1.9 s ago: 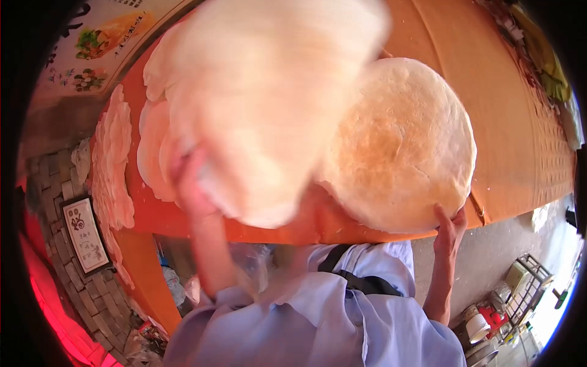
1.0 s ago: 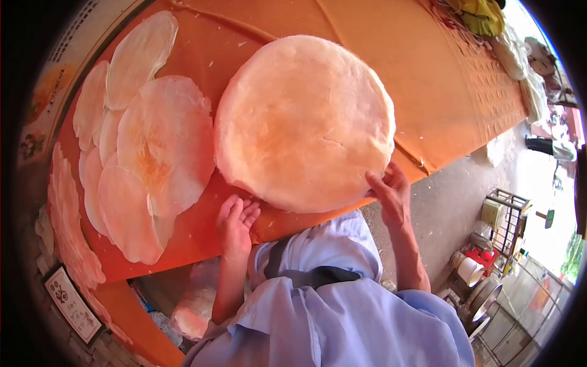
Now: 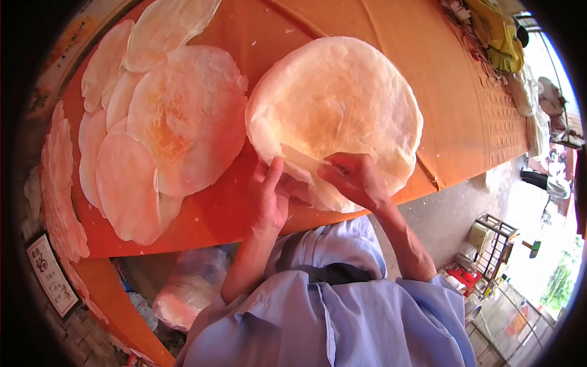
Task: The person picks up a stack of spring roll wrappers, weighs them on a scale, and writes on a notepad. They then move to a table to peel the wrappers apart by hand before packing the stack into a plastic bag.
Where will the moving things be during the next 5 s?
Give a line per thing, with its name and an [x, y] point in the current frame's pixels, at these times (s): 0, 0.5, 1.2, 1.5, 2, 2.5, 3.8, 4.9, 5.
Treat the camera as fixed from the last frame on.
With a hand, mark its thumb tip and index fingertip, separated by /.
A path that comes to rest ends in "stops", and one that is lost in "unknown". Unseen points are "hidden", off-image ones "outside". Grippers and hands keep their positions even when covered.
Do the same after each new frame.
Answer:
stack of spring roll wrappers: [334, 124] [340, 122] [353, 126] [352, 124] [507, 105] [375, 120] [390, 114] [357, 116] [365, 116]
thin round spring roll wrapper: hidden hidden hidden hidden hidden hidden [410, 108] [491, 116] [495, 125]
left hand: [277, 161]/[283, 149] [282, 181]/[276, 171] [261, 177]/[257, 170] [261, 188]/[250, 178] [304, 172]/[320, 170] [298, 145]/[316, 128] [341, 155]/[338, 130] [293, 155]/[287, 132] [308, 164]/[300, 133]
right hand: [325, 173]/[325, 168] [327, 182]/[333, 169] [415, 120]/[411, 124] [415, 123]/[409, 122] unknown

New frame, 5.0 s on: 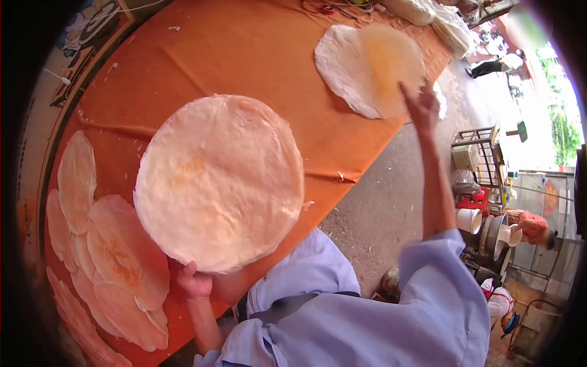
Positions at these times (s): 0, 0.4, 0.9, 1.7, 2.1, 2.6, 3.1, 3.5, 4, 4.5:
stack of spring roll wrappers: [219, 183] [204, 194] [203, 193] [214, 199] [209, 191] [188, 207] [204, 196] [211, 200] [211, 191] [212, 190]
thin round spring roll wrapper: [371, 71] [389, 71] stops
thin round spring roll wrapper: hidden hidden [212, 213] [252, 100] [323, 60] [316, 95] stops
thin round spring roll wrapper: hidden hidden hidden hidden hidden hidden [189, 197] [201, 98] [306, 47] outside
left hand: [189, 265]/[182, 236] [195, 259]/[179, 223] [200, 253]/[186, 227] [189, 255]/[180, 237] [186, 273]/[180, 250] [190, 272]/[172, 238] [193, 264]/[170, 245] [193, 263]/[186, 245] stops
right hand: [401, 85]/[422, 81] [227, 253]/[220, 231] [226, 230]/[231, 230] [308, 65]/[304, 74] [390, 66]/[395, 73] [215, 253]/[204, 240] [211, 228]/[214, 225] [230, 53]/[238, 63] [349, 30]/[349, 35] outside

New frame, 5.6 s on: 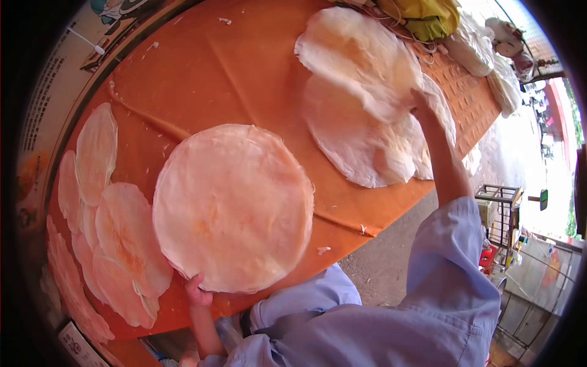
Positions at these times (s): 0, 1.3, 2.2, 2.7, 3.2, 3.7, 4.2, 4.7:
stack of spring roll wrappers: [233, 208] [205, 242] [208, 237] [221, 232] [217, 228] [191, 260] [184, 260] [187, 253]
thin round spring roll wrapper: [358, 62] [333, 74] stops
thin round spring roll wrapper: hidden [223, 216] [226, 214] [227, 190] [383, 143] [374, 146] stops
left hand: [199, 277]/[195, 256] [193, 290]/[185, 264] [200, 279]/[189, 259] [194, 285]/[182, 263] [186, 295]/[184, 270] [187, 307]/[175, 276] [194, 303]/[183, 281] [193, 299]/[183, 276]
right hand: [410, 86]/[408, 90] [212, 290]/[214, 274] [208, 289]/[211, 282] [250, 245]/[245, 244] [430, 190]/[438, 190] [211, 307]/[199, 286] [188, 299]/[184, 282] [194, 286]/[189, 277]

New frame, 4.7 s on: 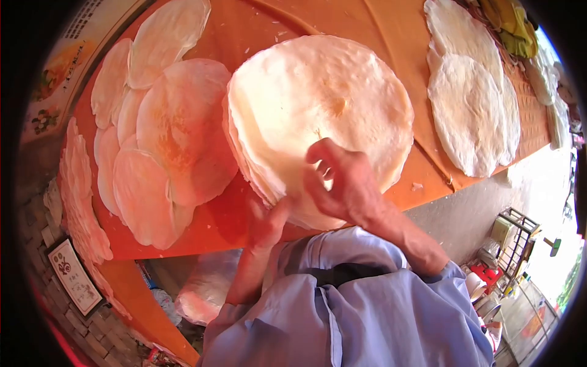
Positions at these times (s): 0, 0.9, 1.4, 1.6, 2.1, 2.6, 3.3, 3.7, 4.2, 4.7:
stack of spring roll wrappers: [319, 128] [319, 128] [317, 127] [316, 128] [331, 118] [320, 130] [323, 126] [329, 120] [322, 125] [319, 131]
thin round spring roll wrapper: hidden hidden [302, 125] [305, 119] [331, 116] [470, 79] [432, 8] stops
thin round spring roll wrapper: hidden hidden hidden hidden hidden hidden hidden hidden [322, 123] [328, 108]
left hand: [294, 197]/[285, 164] [291, 198]/[292, 166] [279, 182]/[272, 155] [267, 183]/[263, 157] [292, 180]/[270, 156] [274, 187]/[270, 166] [267, 203]/[258, 169] [291, 194]/[275, 151] [276, 183]/[272, 155] [267, 188]/[252, 161]
right hand: [315, 173]/[314, 159] [301, 171]/[305, 159] [311, 153]/[312, 153] [330, 140]/[326, 145] [282, 185]/[283, 146] [510, 81]/[500, 75] [416, 74]/[409, 62] [316, 186]/[314, 163] [321, 178]/[321, 163] [354, 133]/[356, 141]

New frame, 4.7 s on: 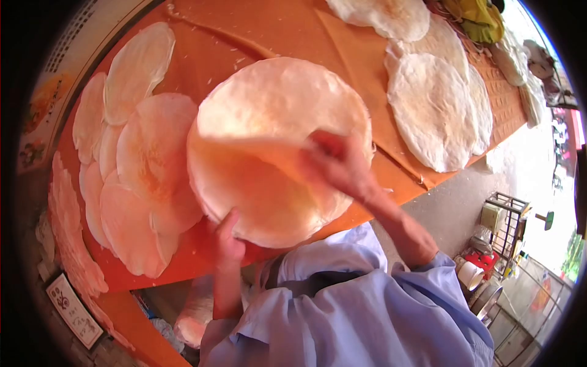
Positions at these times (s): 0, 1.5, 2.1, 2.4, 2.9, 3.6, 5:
thin round spring roll wrapper: [280, 133] [435, 136] stops
thin round spring roll wrapper: hidden hidden [278, 148] [281, 146] [414, 88] [386, 49] [386, 49]
left hand: [237, 212]/[221, 189] [256, 222]/[238, 183] [247, 210]/[236, 183] [251, 211]/[237, 188] [236, 215]/[231, 197] [242, 223]/[234, 183] [233, 210]/[229, 194]
right hand: [306, 153]/[310, 160] [358, 197]/[367, 170] [296, 184]/[298, 182] [243, 195]/[253, 184] [489, 66]/[479, 54] [321, 169]/[321, 146] [252, 208]/[256, 201]

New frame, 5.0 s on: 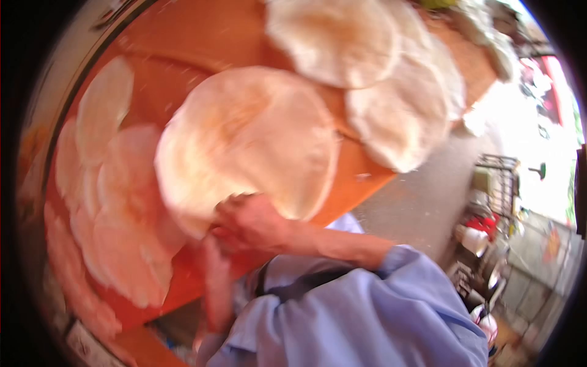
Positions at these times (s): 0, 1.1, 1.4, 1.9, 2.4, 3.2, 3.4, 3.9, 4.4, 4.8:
stack of spring roll wrappers: [248, 151] [255, 151] [247, 158] [233, 170] [231, 173] [238, 165] [225, 195] [219, 192] [191, 211] [194, 210]
thin round spring roll wrapper: [248, 150] [469, 77] [469, 77] [448, 70] [448, 59] [444, 66] stops
thin round spring roll wrapper: hidden hidden hidden hidden hidden [232, 167] [224, 146] [347, 100] [301, 136] [301, 136]
left hand: [212, 226]/[206, 211] [219, 232]/[196, 202] [203, 234]/[200, 216] [193, 234]/[201, 221] [197, 231]/[205, 219] [218, 228]/[202, 209] [198, 245]/[185, 224] [200, 267]/[191, 246] [189, 270]/[196, 243] [183, 260]/[185, 240]
right hand: [224, 221]/[226, 213] [283, 202]/[277, 157] [433, 96]/[434, 90] [483, 90]/[479, 85] [442, 59]/[453, 59] [242, 216]/[242, 215] [271, 135]/[264, 129] [411, 106]/[432, 92] [213, 274]/[199, 251] [220, 240]/[226, 239]

